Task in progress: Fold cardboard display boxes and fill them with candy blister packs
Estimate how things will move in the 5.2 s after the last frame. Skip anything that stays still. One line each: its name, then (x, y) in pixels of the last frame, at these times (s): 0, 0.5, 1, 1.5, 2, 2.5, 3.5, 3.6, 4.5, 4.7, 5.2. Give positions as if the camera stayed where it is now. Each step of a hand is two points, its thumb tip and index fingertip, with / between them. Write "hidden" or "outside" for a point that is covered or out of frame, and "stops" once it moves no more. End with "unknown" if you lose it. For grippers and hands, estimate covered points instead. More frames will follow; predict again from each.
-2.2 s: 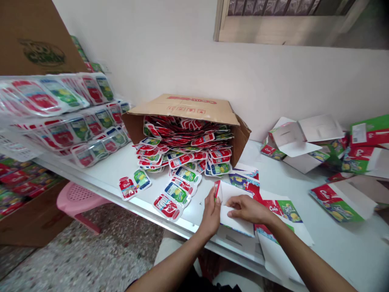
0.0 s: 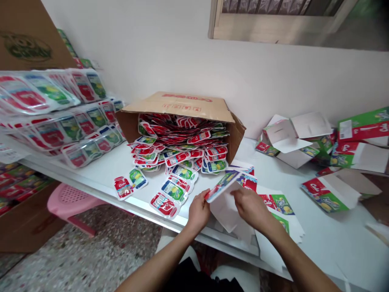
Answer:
red and green Cola display box: (227, 201) (287, 160) (326, 132) stops
red and green Cola display box: (264, 223) (264, 223) (257, 210) (247, 190) (230, 191) (233, 218) (261, 201) (266, 204) (227, 203) (230, 205) (231, 197)
left hand: (209, 198)/(211, 193) (213, 191)/(212, 186) (228, 214)/(220, 205) (233, 198)/(226, 197) (229, 204)/(220, 196) (215, 211)/(222, 200) (210, 214)/(226, 202) (208, 213)/(225, 203) (209, 221)/(204, 207) (217, 206)/(208, 200) (228, 218)/(229, 204)
right hand: (236, 199)/(232, 196) (316, 156)/(315, 164) (273, 192)/(271, 195) (249, 221)/(249, 195) (239, 220)/(234, 199) (247, 199)/(241, 198) (259, 197)/(262, 174) (255, 197)/(253, 176) (242, 202)/(248, 212) (241, 203)/(246, 213) (238, 200)/(249, 187)

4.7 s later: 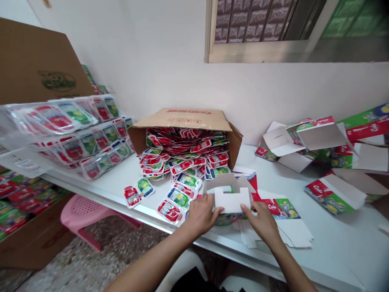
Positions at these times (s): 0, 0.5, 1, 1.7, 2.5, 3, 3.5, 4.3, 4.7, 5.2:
red and green Cola display box: (229, 200) (228, 195) (228, 196) (228, 198) (231, 202) (229, 206) (230, 208) (232, 212) (224, 201) (213, 195)
left hand: (220, 207)/(211, 202) (231, 218)/(232, 205) (226, 218)/(234, 207) (208, 194)/(204, 183) (221, 197)/(217, 181) (221, 207)/(207, 188) (226, 217)/(210, 195) (226, 225)/(213, 200) (224, 231)/(219, 206) (219, 256)/(221, 237)
right hand: (243, 204)/(249, 214) (240, 201)/(250, 188) (236, 186)/(237, 182) (237, 192)/(241, 182) (248, 185)/(245, 184) (230, 197)/(227, 186) (231, 198)/(224, 186) (234, 191)/(229, 189) (241, 204)/(236, 192) (252, 212)/(246, 199)

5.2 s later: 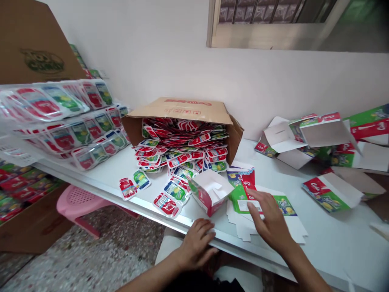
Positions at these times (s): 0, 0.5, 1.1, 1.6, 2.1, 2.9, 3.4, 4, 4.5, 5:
red and green Cola display box: (210, 191) (207, 194) (258, 187) (331, 165) (287, 171) stops
red and green Cola display box: hidden hidden hidden (249, 188) (249, 188) (237, 200) (225, 205) (229, 210) (239, 212) (235, 217)
left hand: (214, 251)/(217, 233) (210, 205)/(212, 202) (232, 212)/(222, 185) (229, 215)/(231, 206) (239, 212)/(233, 196) (215, 195)/(211, 192) (203, 194)/(199, 193) (205, 191)/(203, 189) (222, 228)/(223, 209) (224, 210)/(223, 214)
right hand: (250, 210)/(244, 197) (210, 192)/(209, 188) (270, 193)/(271, 199) (302, 177)/(295, 176) unknown

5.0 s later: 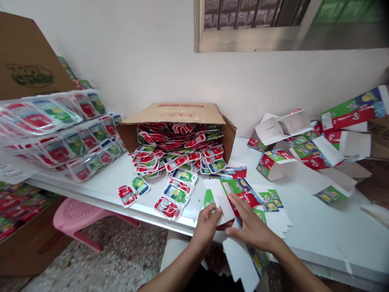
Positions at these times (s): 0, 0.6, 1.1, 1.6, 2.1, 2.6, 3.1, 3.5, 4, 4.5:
red and green Cola display box: (234, 213) (240, 216) (248, 215) (242, 190) (249, 178) (228, 193) (253, 180) (225, 197) (235, 192) (234, 189)
left hand: (223, 206)/(223, 211) (221, 218)/(218, 208) (220, 235)/(233, 223) (211, 199)/(222, 193) (212, 201)/(226, 194) (223, 216)/(232, 203) (224, 207)/(236, 199) (213, 209)/(209, 208) (232, 201)/(235, 188) (241, 213)/(247, 200)
right hand: (229, 227)/(230, 196) (247, 200)/(249, 213) (254, 193)/(259, 205) (363, 166)/(332, 159) (262, 193)/(251, 188) (253, 199)/(249, 193) (267, 197)/(268, 196) (249, 203)/(256, 212) (254, 196)/(260, 211) (251, 195)/(253, 193)

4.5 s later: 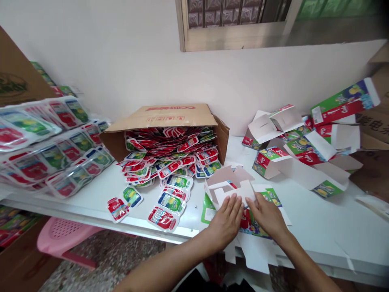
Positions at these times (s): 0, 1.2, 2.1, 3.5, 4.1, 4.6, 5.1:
red and green Cola display box: (231, 193) (228, 189) (230, 189) (236, 200) (233, 201) (235, 201) (232, 207)
left hand: (239, 219)/(245, 205) (243, 217)/(247, 200) (244, 221)/(251, 212) (226, 201)/(212, 181) (231, 214)/(211, 189) (232, 214)/(214, 195) (227, 213)/(219, 201)
right hand: (249, 199)/(251, 195) (239, 178)/(235, 180) (237, 188)/(240, 181) (236, 193)/(232, 180) (233, 191)/(231, 178) (228, 189)/(230, 181) (232, 191)/(228, 182)

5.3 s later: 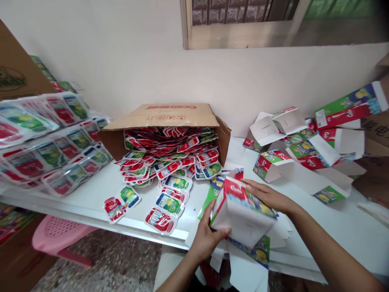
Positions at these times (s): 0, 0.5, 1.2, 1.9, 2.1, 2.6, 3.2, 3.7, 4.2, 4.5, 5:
red and green Cola display box: (242, 211) (233, 195) (316, 119) (316, 132) stops
red and green Cola display box: (242, 244) (242, 244) (236, 218) (237, 218) (230, 216) (229, 226) (235, 243) (251, 208) (252, 204) (228, 218) (230, 212)
left hand: (228, 228)/(214, 200) (219, 221)/(212, 197) (218, 223)/(206, 203) (209, 203)/(205, 203) (217, 201)/(212, 201) (218, 197)/(217, 199) (230, 270)/(234, 279) (222, 217)/(221, 214) (211, 213)/(227, 210) (219, 224)/(225, 204) (237, 242)/(236, 217)
right hand: (247, 186)/(240, 181) (242, 223)/(236, 224) (300, 142)/(298, 140) (256, 200)/(251, 198) (243, 247)/(235, 208) (243, 249)/(231, 220) (244, 215)/(252, 225) (281, 210)/(272, 184) (256, 212)/(247, 204) (247, 206)/(247, 200) (243, 211)/(245, 194)

